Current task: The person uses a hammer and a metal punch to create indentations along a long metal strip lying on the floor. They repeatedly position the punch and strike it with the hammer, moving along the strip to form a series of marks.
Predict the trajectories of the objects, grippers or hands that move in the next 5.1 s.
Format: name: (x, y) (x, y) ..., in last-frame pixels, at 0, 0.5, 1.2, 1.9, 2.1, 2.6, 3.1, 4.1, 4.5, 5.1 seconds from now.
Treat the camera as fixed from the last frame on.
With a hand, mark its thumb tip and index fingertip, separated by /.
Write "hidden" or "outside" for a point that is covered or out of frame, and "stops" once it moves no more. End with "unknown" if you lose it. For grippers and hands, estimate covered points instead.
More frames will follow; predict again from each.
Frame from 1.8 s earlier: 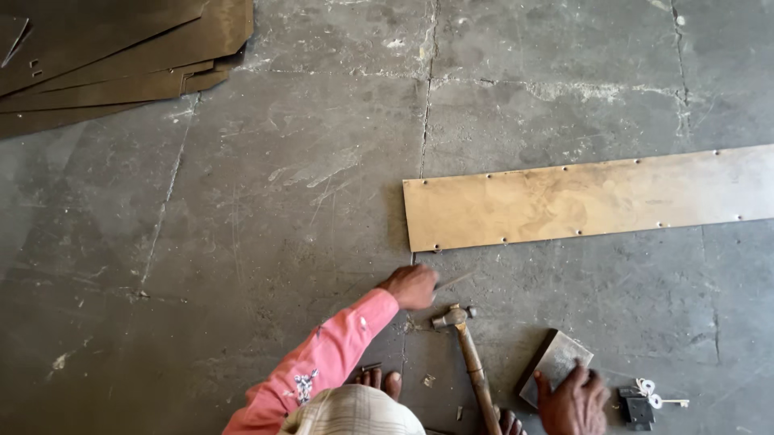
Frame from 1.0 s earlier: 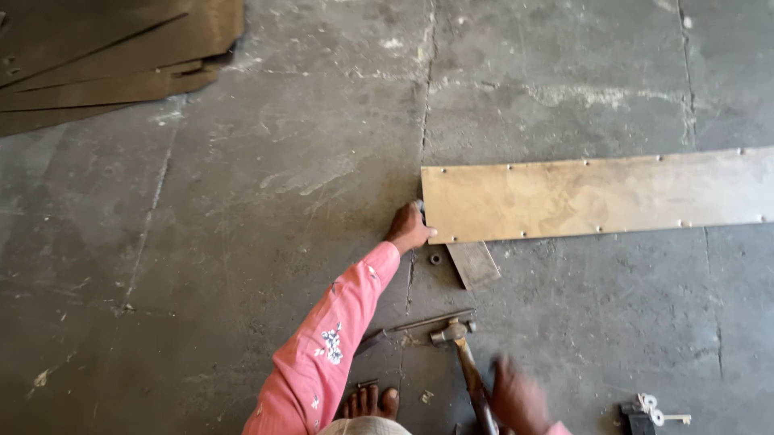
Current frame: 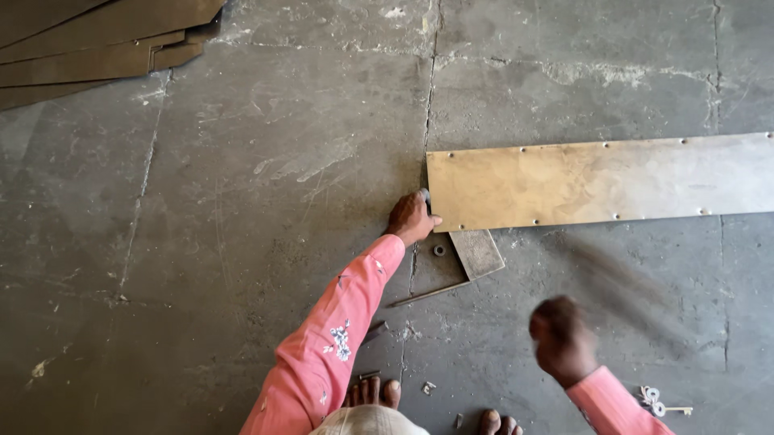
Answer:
long metal strip with holes: (601, 181) (606, 186) (611, 236) (616, 231) (609, 234) (583, 240) (584, 235) (596, 185) (595, 186) (549, 189)
ball-peen hammer: (599, 302) (508, 266) (686, 381) (529, 265) (539, 273) (694, 379) (499, 258) (538, 261) (531, 267) (695, 303)
left hand: (440, 220)/(428, 202) (442, 220)/(431, 206) (441, 248)/(421, 253) (459, 255)/(438, 253) (435, 266)/(426, 262) (394, 250)/(382, 251) (394, 247)/(378, 250) (409, 201)/(382, 196) (405, 201)/(381, 197) (324, 190)/(296, 196)
right hand: (529, 307)/(531, 308) (517, 316)/(532, 315) (560, 336)/(560, 327) (525, 313)/(540, 314) (534, 325)/(546, 329) (571, 319)/(569, 307) (509, 308)/(528, 307) (544, 313)/(553, 312) (534, 319)/(548, 319) (597, 340)/(595, 332)

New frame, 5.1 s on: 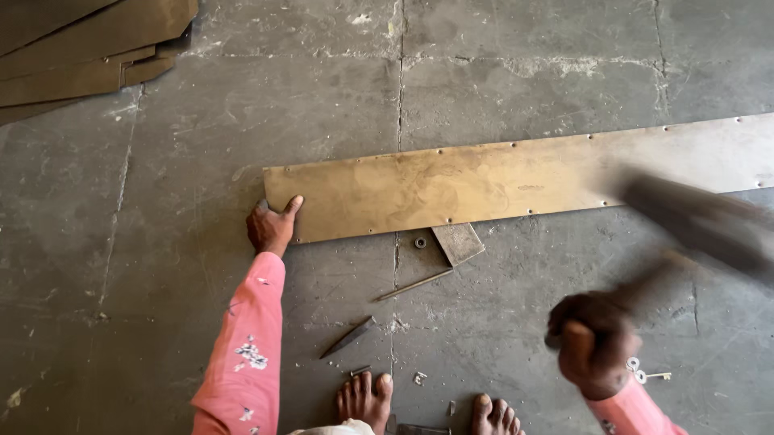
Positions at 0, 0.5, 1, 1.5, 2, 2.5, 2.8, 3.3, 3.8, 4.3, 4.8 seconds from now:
long metal strip with holes: (520, 179) (516, 175) (533, 179) (527, 232) (531, 229) (497, 231) (490, 233) (484, 239) (484, 207) (485, 193) (486, 189)
ball-peen hammer: (657, 275) (618, 292) (524, 259) (672, 271) (595, 274) (538, 254) (582, 238) (518, 233) (525, 256) (488, 273) (487, 263)
left hand: (301, 196)/(273, 203) (304, 198)/(275, 209) (394, 185)/(374, 151) (404, 227)/(380, 228) (404, 223)/(381, 227) (336, 214)/(313, 234) (348, 220)/(327, 206) (420, 230)/(394, 217) (427, 191)/(391, 166) (419, 193)/(395, 172) (419, 191)/(396, 172)
right hand: (572, 318)/(570, 311) (538, 307)/(541, 306) (523, 313)/(533, 320) (574, 305)/(565, 306) (536, 293)/(531, 286) (538, 308)/(546, 308) (560, 301)/(562, 299) (514, 288)/(527, 278) (530, 318)/(541, 313) (511, 309)/(522, 308) (506, 311)/(519, 308)

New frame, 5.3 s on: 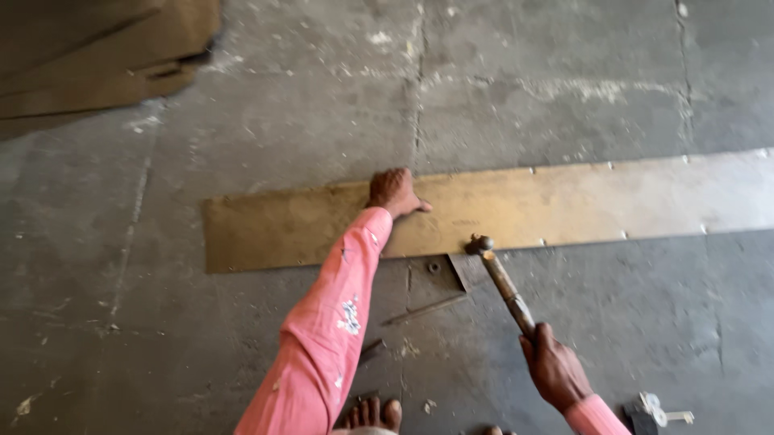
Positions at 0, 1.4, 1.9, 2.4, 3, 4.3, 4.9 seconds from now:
long metal strip with holes: (489, 210) (455, 221) (451, 216) (454, 249) (453, 267) (414, 281) (411, 244)
ball-peen hammer: (507, 291) (620, 293) (582, 281) (550, 279) (525, 253) (525, 259) (542, 287)
left hand: (428, 205)/(404, 177) (424, 217)/(398, 188) (425, 214)/(400, 192) (427, 222)/(400, 214) (430, 242)/(407, 240) (434, 255)/(409, 239) (433, 232)/(404, 215)
right hand: (521, 335)/(537, 333) (590, 357)/(592, 353) (552, 338)/(555, 334) (555, 344)/(564, 339) (528, 314)/(541, 308) (529, 311)/(542, 308) (543, 350)/(553, 351)

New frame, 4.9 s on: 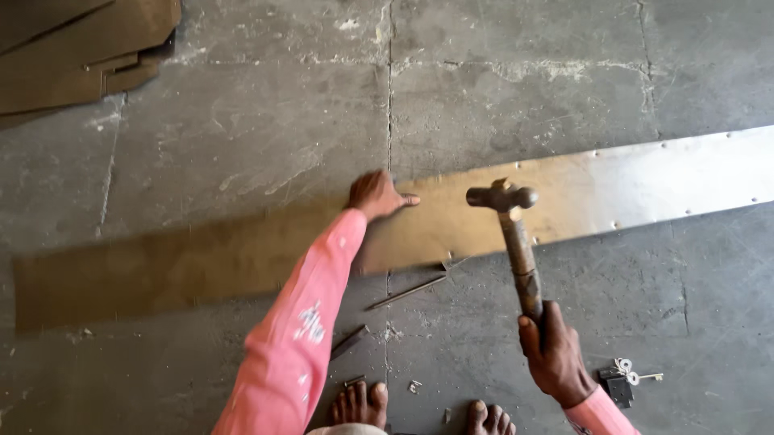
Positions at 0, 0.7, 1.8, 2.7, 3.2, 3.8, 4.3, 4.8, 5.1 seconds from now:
long metal strip with holes: (394, 227) (395, 211) (384, 201) (383, 255) (381, 257) (350, 259) (349, 267) (347, 265) (347, 229)
ball-peen hammer: (521, 260) (574, 310) (489, 272) (673, 319) (542, 264) (540, 240) (497, 246) (518, 256) (676, 314)
left hand: (415, 214)/(386, 199) (413, 206)/(390, 180) (413, 199)/(388, 171) (417, 226)/(392, 212) (418, 225)/(392, 211) (356, 228)/(333, 213) (429, 235)/(402, 221) (423, 224)/(391, 213) (414, 211)/(386, 181)
right hand: (525, 320)/(534, 320) (525, 324)/(529, 316) (513, 319)/(524, 315) (578, 314)/(569, 304) (512, 291)/(523, 278) (540, 296)/(547, 297) (512, 298)/(526, 296) (527, 309)/(537, 310) (594, 349)/(579, 353)

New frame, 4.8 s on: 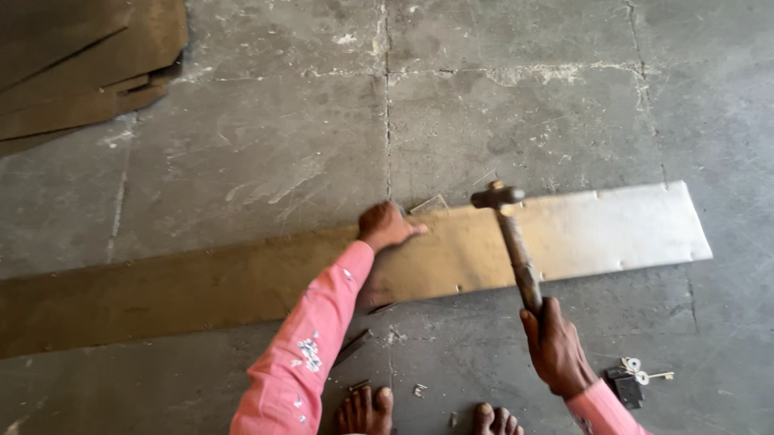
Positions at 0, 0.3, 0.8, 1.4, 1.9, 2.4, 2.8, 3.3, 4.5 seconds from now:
long metal strip with holes: (351, 268) (350, 233) (347, 231) (310, 229) (302, 241) (307, 235) (309, 271) (307, 271) (270, 281)
ball-peen hammer: (519, 257) (672, 313) (599, 319) (530, 280) (660, 365) (494, 279) (528, 263) (477, 255) (664, 307)
left hand: (425, 227)/(394, 217) (416, 215)/(388, 186) (413, 214)/(387, 190) (346, 192)/(316, 193) (401, 219)/(376, 191) (401, 212)/(376, 184) (410, 230)/(383, 212) (410, 235)/(387, 227) (419, 246)/(395, 234)
right hand: (528, 311)/(539, 312) (591, 348)/(577, 352) (539, 330)/(551, 330) (536, 339)/(545, 345) (541, 321)/(535, 313) (509, 322)/(524, 310) (529, 323)/(535, 321) (494, 295)/(507, 292) (563, 317)/(555, 317)

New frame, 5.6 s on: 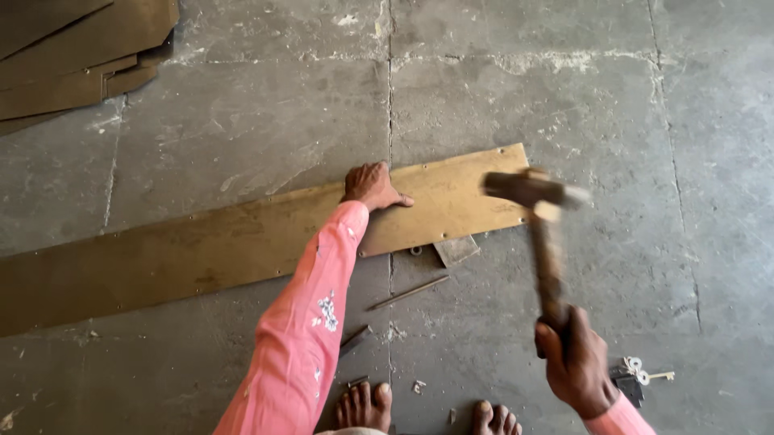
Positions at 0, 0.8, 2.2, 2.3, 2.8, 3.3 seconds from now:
long metal strip with holes: (269, 238) (270, 231) (238, 241) (239, 246) (233, 285) (231, 289)
ball-peen hammer: (545, 257) (504, 261) (492, 270) (495, 268) (528, 254) (502, 240)
left hand: (411, 199)/(383, 170) (411, 193)/(388, 161) (398, 189)/(369, 168) (399, 191)/(368, 167) (401, 225)/(371, 213) (403, 229)/(376, 218)
right hand: (547, 318)/(550, 312) (515, 308)/(530, 309) (513, 317)/(524, 308) (512, 318)/(527, 312) (536, 311)/(549, 304) (509, 298)/(524, 291)

